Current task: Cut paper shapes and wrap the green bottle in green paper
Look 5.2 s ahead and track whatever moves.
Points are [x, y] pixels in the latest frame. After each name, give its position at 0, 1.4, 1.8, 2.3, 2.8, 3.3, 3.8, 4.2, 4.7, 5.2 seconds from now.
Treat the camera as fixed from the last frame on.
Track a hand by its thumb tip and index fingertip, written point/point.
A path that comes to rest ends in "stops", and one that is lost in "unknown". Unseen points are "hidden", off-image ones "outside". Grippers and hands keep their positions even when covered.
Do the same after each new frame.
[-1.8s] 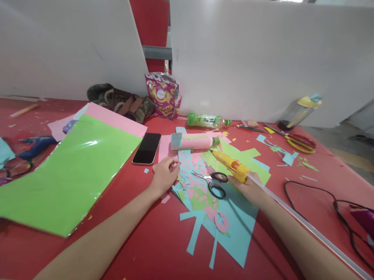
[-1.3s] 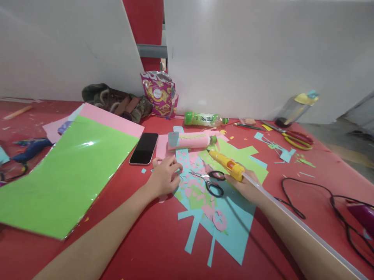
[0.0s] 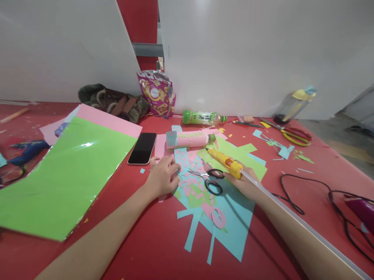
yellow hot glue gun: [230, 165] [241, 153] [238, 157] [236, 156] [237, 154] [250, 158] stops
pink paper-wrapped bottle with blue wings: [189, 139] [189, 139] [189, 139] [189, 139] [191, 138] [191, 138] [191, 131] [200, 125] [200, 126] [196, 116]
left hand: [175, 174]/[179, 172] [174, 173]/[179, 167] [168, 166]/[173, 160] [167, 159]/[168, 151] [170, 146]/[167, 138] [170, 145]/[168, 135] [177, 151]/[166, 131] [184, 153]/[171, 133] [179, 152]/[166, 131] [172, 148]/[163, 131]
right hand: [225, 172]/[225, 168] [241, 164]/[243, 155] [244, 164]/[248, 157] [240, 163]/[245, 158] [239, 160]/[238, 157] [210, 142]/[210, 134] [216, 129]/[221, 125] [232, 116]/[242, 116] [232, 112]/[243, 113] [224, 119]/[228, 123]

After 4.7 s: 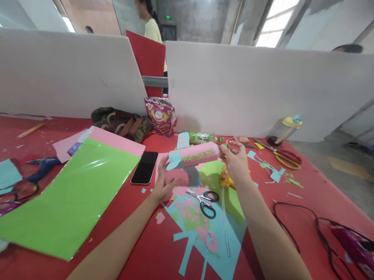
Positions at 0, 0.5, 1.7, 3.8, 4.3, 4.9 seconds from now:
pink paper-wrapped bottle with blue wings: [195, 155] [193, 145] hidden [166, 138] stops
left hand: [176, 176]/[166, 155] [171, 171]/[163, 154] [177, 173]/[177, 167] [182, 157]/[179, 144] [182, 159]/[179, 145] [180, 158]/[180, 147]
right hand: [222, 145]/[233, 144] [217, 148]/[220, 151] unknown

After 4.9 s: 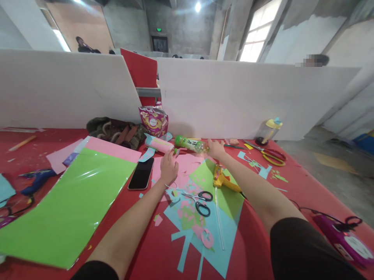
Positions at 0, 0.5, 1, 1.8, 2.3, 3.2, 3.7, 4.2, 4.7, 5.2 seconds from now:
yellow hot glue gun: [221, 179] [221, 179] [221, 179] [243, 170] stops
green plastic bottle: [191, 145] [188, 154] [188, 154] [188, 154] [188, 154] [188, 154] [189, 153] [193, 156] [191, 165] [191, 165]
black-handled scissors: [197, 199] [197, 199] [199, 201] [198, 201] [189, 208] stops
small green paper sheet: [219, 189] [219, 189] [219, 189] [219, 189] [219, 187] [224, 192] [225, 190] [227, 178] [230, 190] [227, 188]
left hand: [175, 162]/[174, 152] [172, 166]/[176, 161] [192, 202]/[196, 193] [183, 211]/[193, 199] [183, 201]/[188, 202] [182, 187]/[187, 187] [197, 176]/[203, 168] [191, 174]/[195, 171] [179, 180]/[182, 171] [135, 163]/[134, 157]
right hand: [206, 148]/[207, 143] [204, 167]/[206, 159] [236, 187]/[233, 187] [251, 178]/[248, 173] [235, 221]/[219, 192] [243, 193]/[239, 177] [230, 212]/[217, 198] [244, 206]/[228, 186] [235, 216]/[220, 199] [230, 212]/[219, 198]

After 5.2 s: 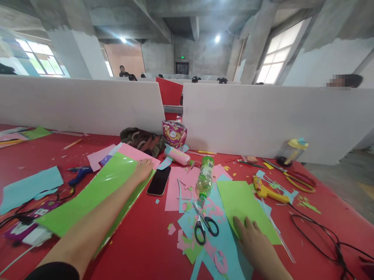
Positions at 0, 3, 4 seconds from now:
plastic pack of colored paper: [105, 196] [89, 253] [91, 256]
left hand: [154, 170]/[153, 164] [160, 238]/[158, 244] [158, 269]/[162, 250]
right hand: [247, 236]/[234, 218] [153, 212]/[151, 216] [264, 159]/[262, 153]

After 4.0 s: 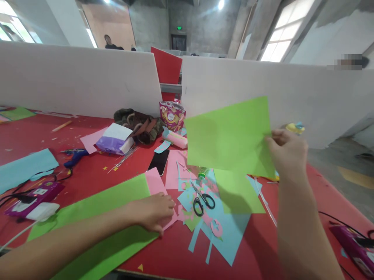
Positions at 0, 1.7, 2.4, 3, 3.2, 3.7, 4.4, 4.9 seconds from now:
green plastic bottle: [203, 172] [203, 172] [203, 162] [196, 170] [193, 182] [185, 185] stops
plastic pack of colored paper: [99, 227] [96, 195] stops
large green paper sheet: [230, 140] [243, 153] [241, 148] [235, 158] [230, 169] [230, 184] [223, 182] [216, 183]
left hand: [162, 236]/[165, 221] [166, 156]/[166, 155] [205, 161]/[200, 154] [195, 162]/[191, 161] [197, 177]/[196, 172] [182, 182]/[180, 167] [196, 171]/[194, 160] [199, 176]/[194, 161]
right hand: [267, 140]/[264, 135] [278, 169]/[282, 169] [273, 173]/[275, 170] [273, 181]/[273, 178] [267, 182]/[270, 180] [268, 187]/[269, 184] [258, 192]/[259, 187] [247, 193]/[248, 183]

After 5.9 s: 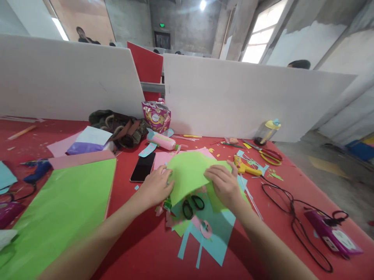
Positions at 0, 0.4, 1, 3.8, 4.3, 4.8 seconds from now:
green plastic bottle: [168, 202] [165, 202] [161, 201] [184, 178] [186, 184] hidden
large green paper sheet: [196, 175] [196, 173] [190, 182] [197, 176] [208, 180] [211, 179]
left hand: [173, 181]/[173, 172] [172, 203]/[178, 177] [161, 186]/[174, 172] [183, 179]/[184, 175] [187, 188]/[187, 175] [191, 176]/[194, 173]
right hand: [214, 176]/[204, 177] [221, 171]/[209, 168] [213, 186]/[204, 188] [210, 186]/[196, 164] [213, 186]/[201, 166] [215, 176]/[202, 161]

